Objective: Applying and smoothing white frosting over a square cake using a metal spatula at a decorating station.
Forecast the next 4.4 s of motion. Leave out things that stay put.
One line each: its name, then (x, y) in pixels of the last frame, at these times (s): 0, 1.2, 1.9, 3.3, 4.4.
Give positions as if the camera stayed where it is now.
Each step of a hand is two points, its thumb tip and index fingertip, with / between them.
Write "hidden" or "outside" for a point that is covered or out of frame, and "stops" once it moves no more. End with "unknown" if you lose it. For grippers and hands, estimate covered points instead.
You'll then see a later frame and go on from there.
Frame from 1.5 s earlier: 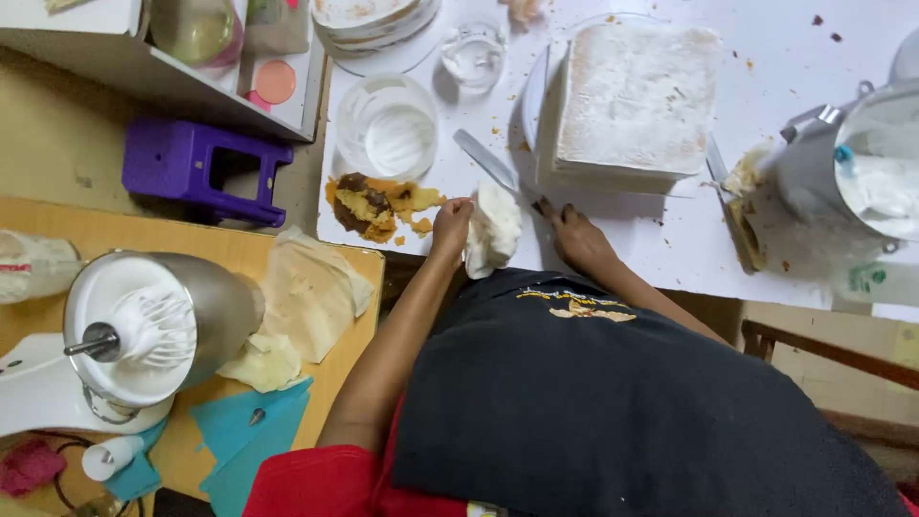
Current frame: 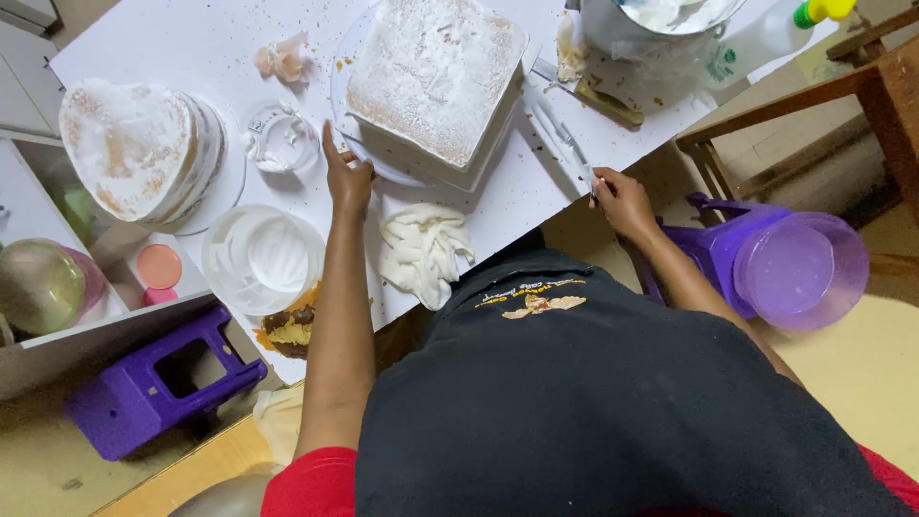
square frosted cake on board: (435, 83) (414, 64) (396, 86) (406, 94) (405, 113)
round white cake turntable: (409, 101) (420, 104) (422, 100) (373, 118) (376, 169)
black-handled metal spatula: (563, 144) (539, 149) (533, 141) (343, 193) (310, 129)
left hand: (366, 164)/(324, 127) (353, 155)/(328, 128) (359, 176)/(323, 170) (347, 221)/(351, 206) (434, 218)/(436, 198)
right hand: (594, 184)/(584, 174) (587, 181)/(581, 171) (580, 172)/(575, 161) (403, 221)/(394, 206) (308, 128)/(298, 129)

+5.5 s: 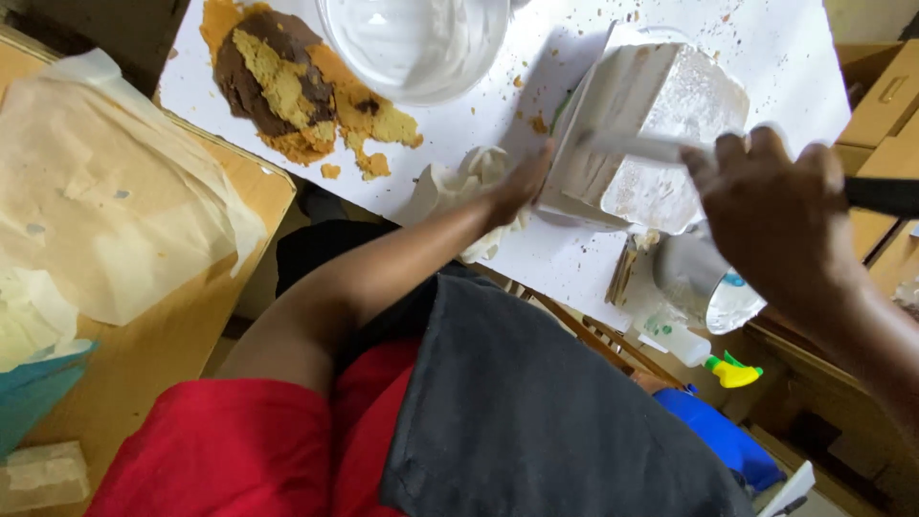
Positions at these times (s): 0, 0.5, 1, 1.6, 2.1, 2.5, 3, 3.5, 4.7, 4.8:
square frosted cake on board: (661, 129) (661, 108) (666, 126) (687, 131) (699, 158) (699, 158) (699, 158) (699, 158) (676, 157) (679, 163)
round white cake turntable: (577, 151) (575, 149) (589, 156) (586, 138) (602, 126) (602, 126) (602, 126) (602, 126) (586, 157) (587, 161)
black-handled metal spatula: (718, 161) (692, 135) (729, 106) (748, 151) (764, 123) outside outside outside outside outside
white wiping cloth: (467, 194) (467, 194) (467, 194) (467, 194) (467, 194) (474, 198) (535, 239) (569, 249) (600, 210) (600, 212)
left hand: (554, 137)/(548, 169) (541, 84)/(543, 90) (549, 159)/(550, 171) (555, 141)/(562, 146) (580, 219)/(586, 149) (553, 92)/(543, 63) (565, 83)/(567, 51) (567, 89)/(591, 66) (584, 190)/(593, 113) (588, 190)/(593, 102)
right hand: (707, 152)/(707, 126) (697, 129)/(687, 106) (738, 102)/(742, 98) (749, 157)/(747, 129) (651, 179)/(638, 162) (520, 222)/(541, 184) (604, 277)/(604, 279) (562, 268)/(567, 245) (607, 243)/(612, 238) (630, 248)/(625, 243)

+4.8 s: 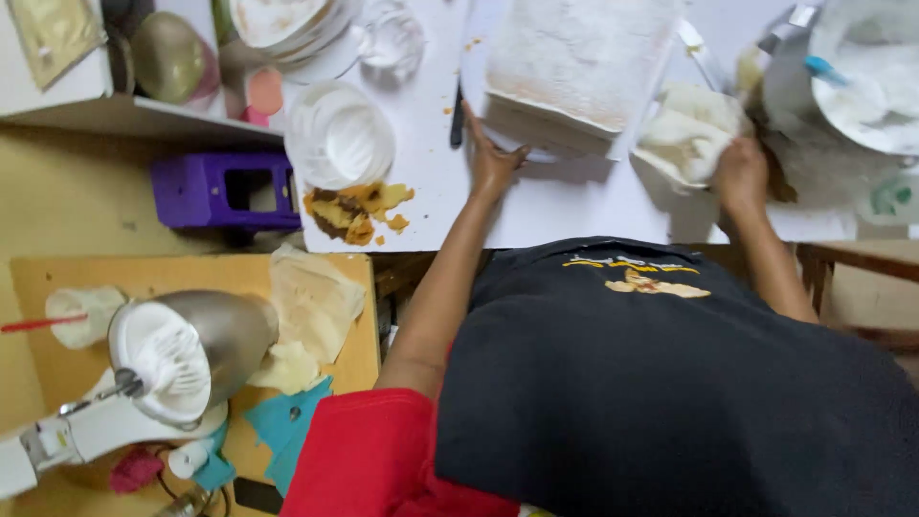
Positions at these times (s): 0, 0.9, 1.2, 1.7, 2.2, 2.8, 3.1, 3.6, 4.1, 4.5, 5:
square frosted cake on board: (577, 65) (590, 74) (634, 30) (593, 53) (595, 46) (594, 34) (592, 27) (589, 16) (581, 14) stops
round white cake turntable: (546, 122) (539, 92) (564, 48) (565, 86) (561, 79) (565, 73) (560, 72) (570, 72) stops
white wiping cloth: (689, 134) (704, 171) (716, 155) (699, 133) (711, 130) (696, 134) (697, 143) (706, 143) (678, 137) (698, 152) (692, 108)
left hand: (531, 148)/(459, 101) (528, 132)/(473, 74) (538, 134)/(487, 84) (507, 134)/(469, 72) (509, 132)/(469, 71) (522, 135)/(477, 78) (526, 150)/(492, 121) (527, 143)/(503, 118) (542, 163)/(536, 157) (488, 108)/(465, 70) (476, 79)/(469, 44)
right hand: (732, 147)/(721, 147) (697, 138)/(693, 142) (721, 139)/(750, 111) (716, 97)/(718, 77) (662, 140)/(665, 141) (667, 148)/(664, 139) (655, 150)/(660, 156) (638, 115)/(645, 115) (680, 171)/(665, 153) (729, 161)/(755, 158) (703, 57)/(706, 58)

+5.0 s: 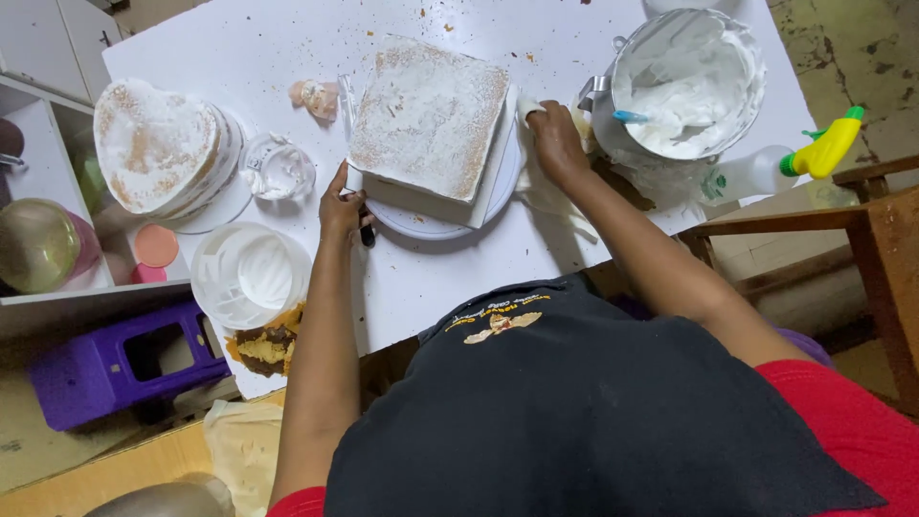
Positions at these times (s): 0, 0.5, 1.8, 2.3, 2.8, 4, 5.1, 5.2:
square frosted cake on board: (429, 124) (432, 126) (415, 132) (416, 132) (412, 137) (434, 156) (424, 154) (426, 154)
white wiping cloth: (543, 165) (551, 175) (526, 223) (537, 197) (532, 186) (521, 205) (525, 226) (520, 220)
left hand: (361, 192)/(344, 165) (365, 192)/(346, 166) (402, 240)/(385, 224) (352, 210)/(331, 189) (349, 212)/(328, 185) (444, 264)/(449, 252) (449, 261)/(438, 248) (433, 261)/(427, 253)
right hand: (533, 130)/(536, 130) (507, 173)/(515, 180) (537, 230)/(531, 218) (536, 168)/(543, 162) (503, 144)/(505, 139) (539, 196)/(540, 192) (502, 264)/(497, 263) (519, 247)/(510, 245)

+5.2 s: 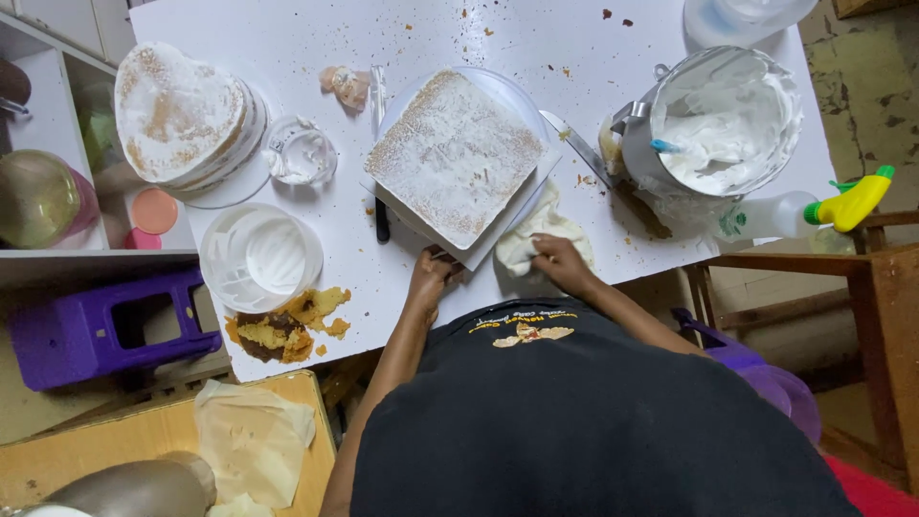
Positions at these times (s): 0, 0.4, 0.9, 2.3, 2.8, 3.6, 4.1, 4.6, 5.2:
square frosted cake on board: (455, 161) (444, 150) (458, 139) (473, 123) stops
round white cake turntable: (464, 155) (466, 158) (462, 160) (481, 143) stops
white wiping cloth: (538, 237) (562, 229) (566, 220) (566, 218) (553, 247) (515, 252) stops
crumpled pale yellow piping bag: (609, 148) (609, 148) (609, 148) (609, 148) (609, 148) (609, 148) (600, 150) (609, 165) (635, 196)
left hand: (448, 268)/(442, 259) (370, 214)/(389, 211) (365, 203)/(377, 212) (395, 188)/(417, 182) (573, 241)/(555, 225) (514, 279)/(490, 269) (462, 292)/(446, 282) (393, 283)/(394, 275) (356, 90)/(359, 60)
right hand: (534, 263)/(526, 261) (589, 244)/(591, 216) (567, 220)/(554, 201) (577, 222)/(592, 221) (588, 262)/(588, 265) (681, 189)/(675, 182) (612, 181)/(602, 146) (611, 187)/(607, 170) (619, 227)/(629, 202)

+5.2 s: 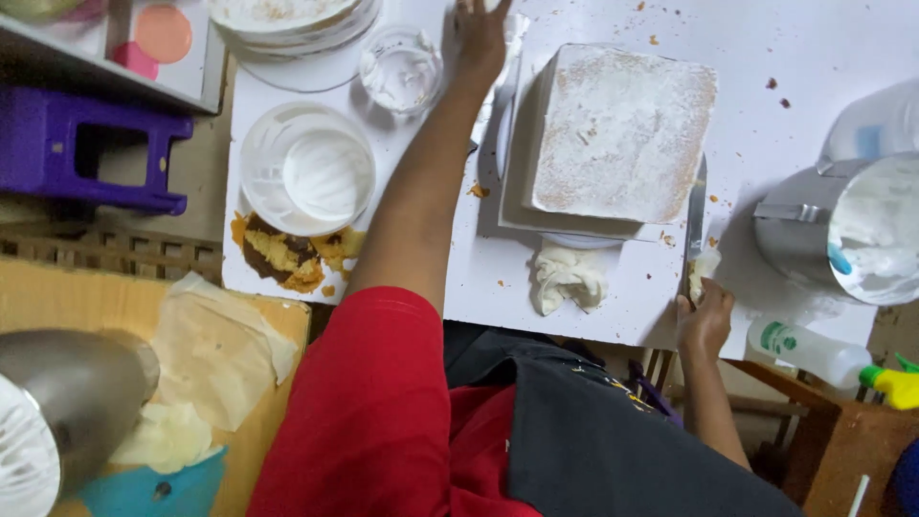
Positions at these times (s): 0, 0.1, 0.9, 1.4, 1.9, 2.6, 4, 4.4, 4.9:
white wiping cloth: (569, 277) (569, 277) (569, 277) (569, 277) (604, 327) (744, 346) (709, 307) (677, 320) (710, 150)
wooden-handled serrated knife: (695, 230) (695, 230) (695, 230) (695, 230) (695, 230) (701, 213) (414, 208) (433, 209) (433, 209)
crumpled pale yellow piping bag: (702, 273) (699, 277) (674, 211) (389, 81) stops
left hand: (491, 28)/outside (504, 9)/outside (408, 142)/(396, 126) (537, 320)/(540, 285) (657, 391)/(656, 379) (685, 288)/(664, 264) (424, 283)/(410, 268) (530, 259)/(532, 244) (568, 247)/(558, 239)
right hand: (683, 301)/(705, 281) (677, 302)/(702, 278) (671, 225)/(696, 211) (489, 293)/(485, 285) (646, 329)/(636, 320) (795, 369)/(809, 346) (756, 302)/(765, 285) (728, 291)/(750, 279) (746, 115)/(795, 118)

